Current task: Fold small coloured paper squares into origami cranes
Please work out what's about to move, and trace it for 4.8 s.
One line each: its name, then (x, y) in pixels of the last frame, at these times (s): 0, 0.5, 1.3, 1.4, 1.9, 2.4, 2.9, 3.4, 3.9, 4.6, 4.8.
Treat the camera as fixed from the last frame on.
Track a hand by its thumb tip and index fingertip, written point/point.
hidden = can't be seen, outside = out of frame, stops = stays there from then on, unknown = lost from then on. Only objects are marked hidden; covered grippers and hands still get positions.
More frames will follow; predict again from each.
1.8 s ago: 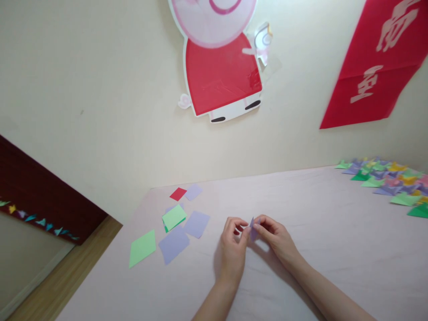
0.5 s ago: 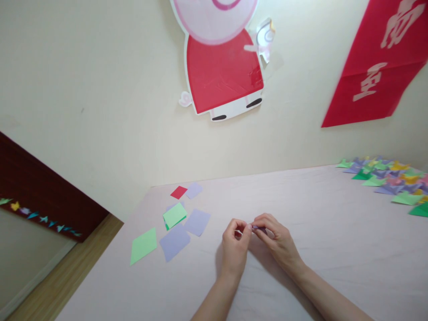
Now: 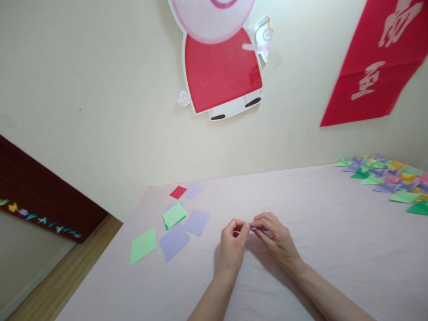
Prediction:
purple paper crane: (252, 227) (253, 226) (254, 230) (254, 230) (257, 226) (259, 226) (259, 233) (253, 230) (249, 228) (253, 229) (255, 226)
right hand: (254, 226)/(250, 229) (254, 226)/(250, 229) (252, 228)/(249, 230) (252, 228)/(250, 231) (254, 224)/(254, 228) (253, 222)/(255, 229) (253, 223)/(256, 230) (255, 220)/(255, 215) (255, 227)/(249, 230) (254, 220)/(256, 229) (254, 219)/(258, 227)

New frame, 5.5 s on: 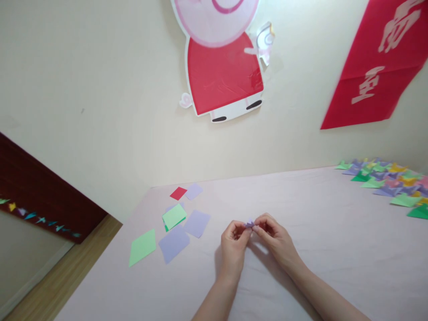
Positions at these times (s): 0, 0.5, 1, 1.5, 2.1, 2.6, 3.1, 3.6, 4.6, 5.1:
purple paper crane: (251, 226) (249, 223) (252, 230) (253, 235) (255, 234) (266, 246) (265, 244) (259, 245) outside hidden
left hand: (251, 228)/(249, 230) (249, 230)/(244, 232) (251, 234)/(244, 226) (259, 239)/(255, 248) (258, 238)/(253, 245) (264, 246)/(265, 253) (265, 244)/(265, 252) (260, 244)/(263, 249) (266, 244)/(267, 248) (266, 245)/(269, 249)
right hand: (253, 225)/(254, 229) (252, 227)/(257, 230) (252, 228)/(255, 232) (254, 229)/(259, 236) (260, 224)/(262, 230) (266, 231)/(266, 241) (265, 235)/(268, 249) (261, 241)/(261, 246) outside unknown

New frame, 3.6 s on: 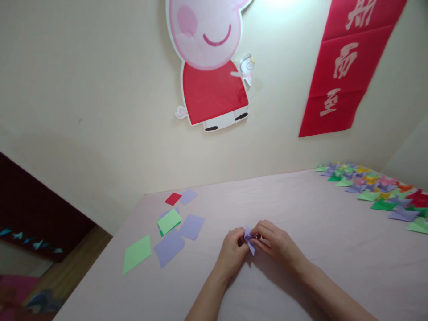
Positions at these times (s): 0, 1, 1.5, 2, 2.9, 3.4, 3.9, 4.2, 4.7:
purple paper crane: (249, 238) outside hidden hidden (426, 229) (426, 229) hidden hidden hidden
light green paper square: (169, 220) (169, 220) (169, 220) (169, 220) (170, 221) (201, 225) (246, 232) (253, 241) (251, 241)
left hand: (251, 241)/(254, 245) (256, 240)/(258, 244) (256, 241)/(259, 245) (243, 232)/(248, 229) (168, 220)/(163, 217) unknown
right hand: (251, 237)/(252, 242) outside unknown

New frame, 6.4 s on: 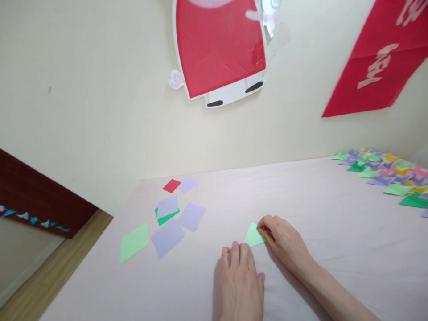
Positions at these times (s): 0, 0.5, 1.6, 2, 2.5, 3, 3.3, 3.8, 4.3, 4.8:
light green paper square: (255, 236) (259, 236) (271, 254) (265, 246) (260, 236) (260, 237) (259, 233) (259, 236) (260, 237) (263, 239)
left hand: (263, 270)/(250, 246) (257, 274)/(244, 251) (275, 275)/(269, 240) (280, 281)/(265, 248) (249, 241)/(250, 243) (248, 237)/(250, 236) (277, 264)/(266, 237) (286, 282)/(259, 244) (272, 286)/(251, 247) (251, 263)/(239, 235)
right hand: (261, 229)/(261, 233) (270, 233)/(268, 222) (279, 242)/(273, 250) (280, 251)/(271, 256) (271, 234)/(270, 239) (269, 233)/(265, 238) (269, 232)/(264, 237) (269, 231)/(265, 237) (264, 240)/(263, 233) (283, 234)/(271, 221)

